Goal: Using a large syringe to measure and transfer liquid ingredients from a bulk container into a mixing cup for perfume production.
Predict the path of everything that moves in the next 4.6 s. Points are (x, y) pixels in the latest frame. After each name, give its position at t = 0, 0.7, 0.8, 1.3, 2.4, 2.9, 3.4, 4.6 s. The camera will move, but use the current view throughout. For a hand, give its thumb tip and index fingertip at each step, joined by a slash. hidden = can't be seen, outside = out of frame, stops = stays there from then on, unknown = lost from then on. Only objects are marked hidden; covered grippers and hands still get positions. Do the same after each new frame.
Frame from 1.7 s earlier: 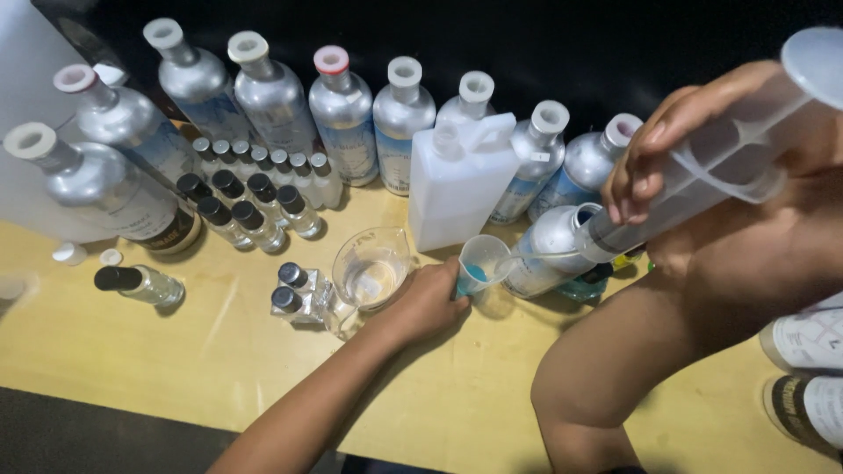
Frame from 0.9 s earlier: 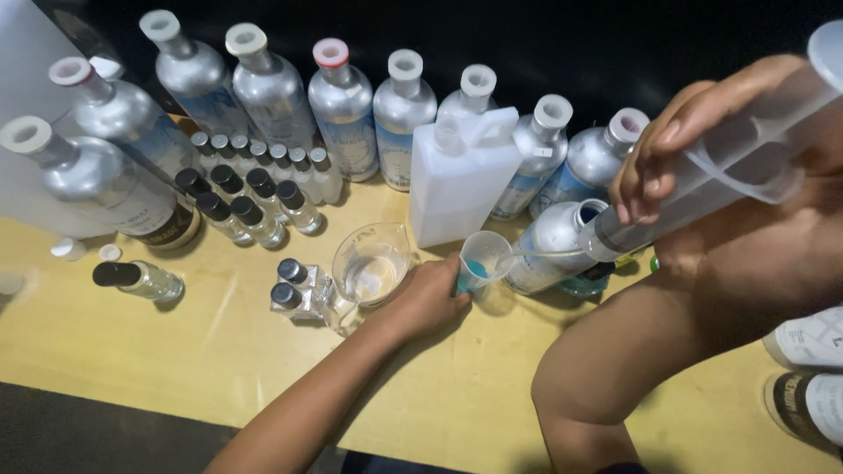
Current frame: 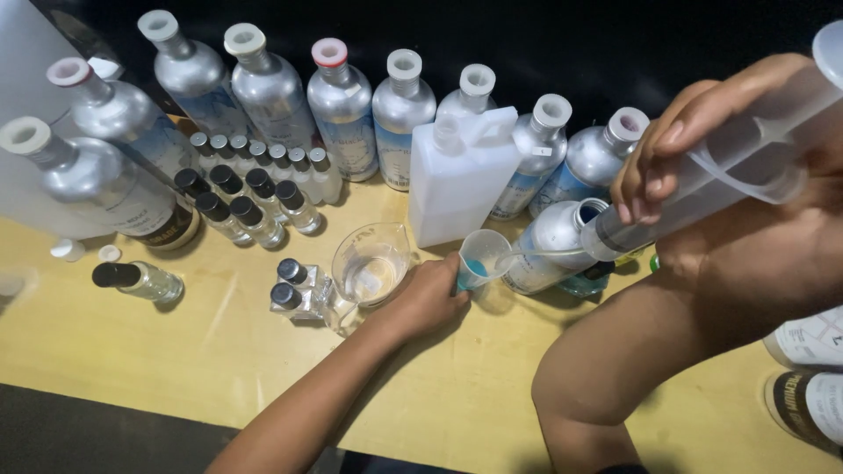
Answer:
large clear plastic syringe with tube: (723, 162) (766, 222) (760, 210) (726, 167) (726, 168) (727, 166) (732, 167) (757, 187)
right hand: (840, 122)/(676, 151) outside/(828, 213) outside/(825, 204) (831, 104)/(752, 107) outside/(745, 112) outside/(745, 111) (839, 101)/(757, 107) (808, 141)/(790, 166)

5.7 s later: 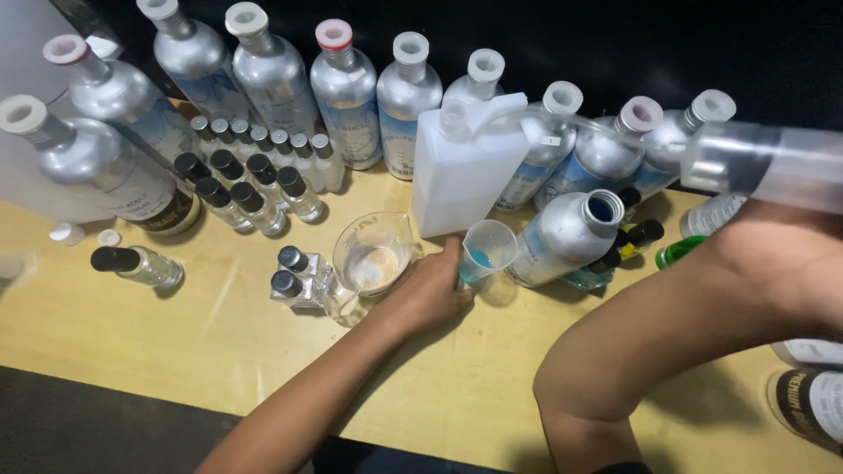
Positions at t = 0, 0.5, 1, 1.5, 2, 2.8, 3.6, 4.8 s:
large clear plastic syringe with tube: hidden hidden (739, 130) (739, 141) (780, 196) (529, 194) (532, 185) (540, 174)

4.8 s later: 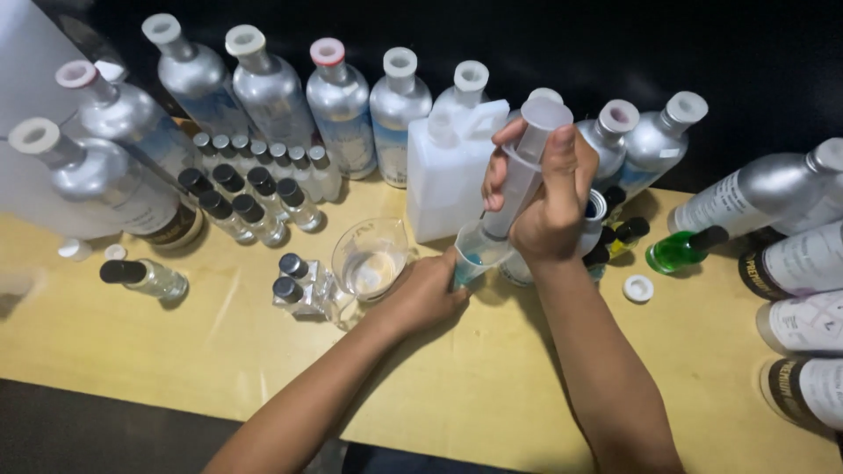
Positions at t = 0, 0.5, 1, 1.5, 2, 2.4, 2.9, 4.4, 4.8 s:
large clear plastic syringe with tube: (518, 171) (512, 172) (518, 174) (525, 173) (514, 175) (516, 177) (525, 184) (493, 170) (487, 168)
right hand: (569, 127)/(495, 139) (561, 128)/(488, 142) (574, 124)/(494, 141) (585, 127)/(497, 146) (579, 123)/(489, 143) (549, 126)/(520, 116) (557, 130)/(534, 112) (463, 155)/(546, 103) (464, 160)/(535, 100)

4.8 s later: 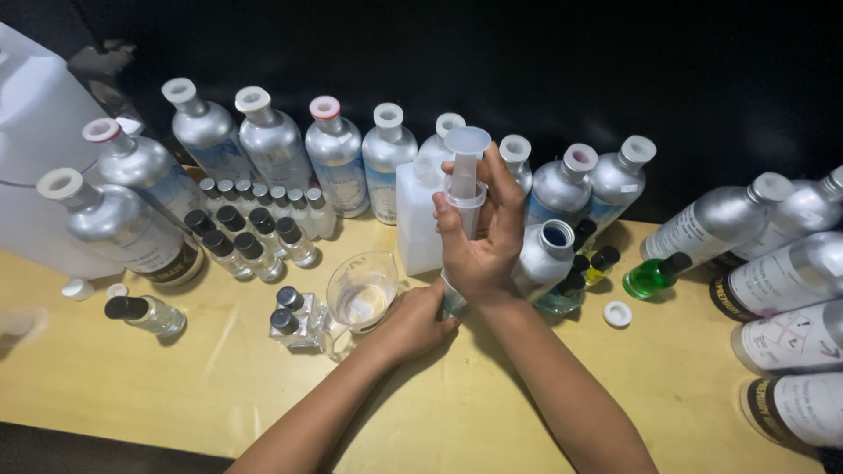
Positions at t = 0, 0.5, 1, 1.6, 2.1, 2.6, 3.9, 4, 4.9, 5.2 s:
large clear plastic syringe with tube: (464, 205) (468, 208) (477, 202) (477, 210) (476, 210) (489, 200) (500, 191) (503, 194) (502, 207) (502, 210)
right hand: (444, 199)/(501, 148) (446, 196)/(497, 143) (454, 196)/(509, 133) (446, 203)/(505, 138) (440, 204)/(503, 137) (461, 195)/(536, 126) (473, 189)/(539, 122) (469, 184)/(567, 105) (463, 190)/(551, 127) (466, 186)/(531, 142)

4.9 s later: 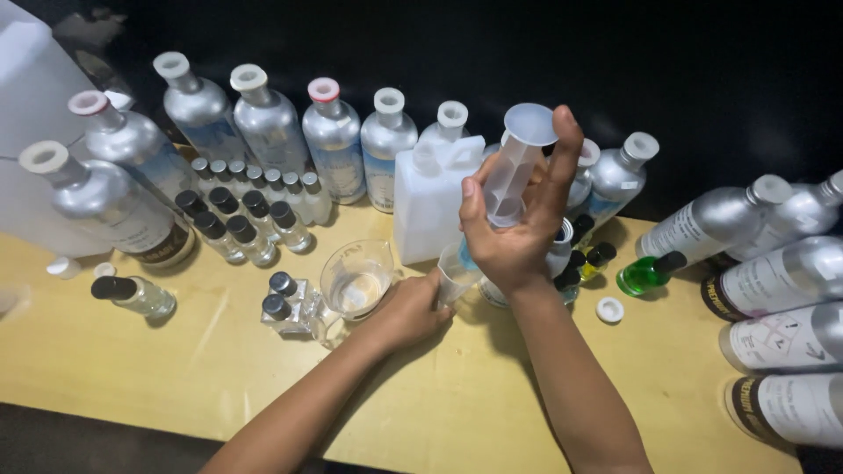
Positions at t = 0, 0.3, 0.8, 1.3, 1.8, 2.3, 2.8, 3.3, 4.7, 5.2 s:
large clear plastic syringe with tube: (504, 198) (505, 201) (502, 210) (496, 215) (488, 217) (486, 221) (487, 226) (478, 229) (481, 217) (487, 220)
right hand: (465, 178)/(560, 117) (469, 175)/(539, 131) (472, 186)/(531, 158) (472, 186)/(521, 167) (467, 187)/(508, 175) (464, 183)/(492, 179) (466, 186)/(492, 186) (488, 217)/(473, 175) (516, 182)/(462, 176) (530, 191)/(473, 201)

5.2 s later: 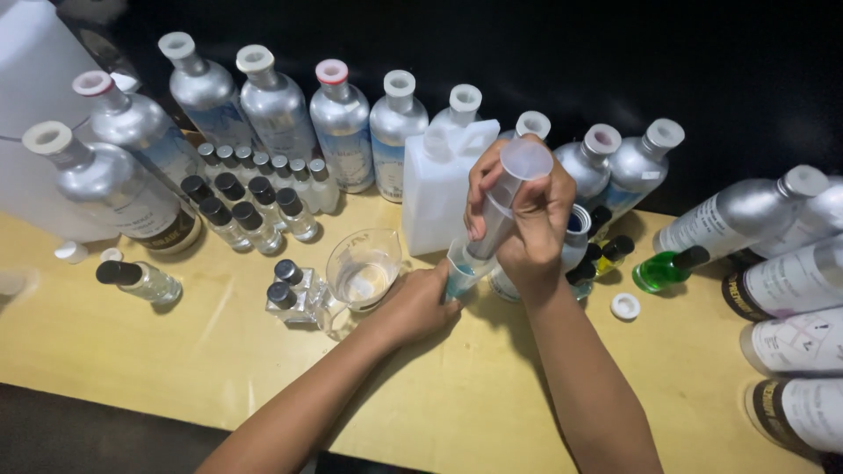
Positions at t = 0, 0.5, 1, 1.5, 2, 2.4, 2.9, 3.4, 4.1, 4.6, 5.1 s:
large clear plastic syringe with tube: (501, 207) (501, 210) (492, 204) (500, 205) (517, 206) (523, 206) (518, 204) (512, 199) (527, 211) (519, 208) (523, 218)
right hand: (548, 176)/(487, 188) (541, 190)/(482, 198) (515, 153)/(469, 161) (534, 167)/(495, 150) (565, 177)/(507, 167) (577, 181)/(511, 181) (568, 172)/(503, 182) (541, 154)/(514, 131) (584, 173)/(515, 146) (555, 173)/(500, 173) (561, 180)/(504, 177)

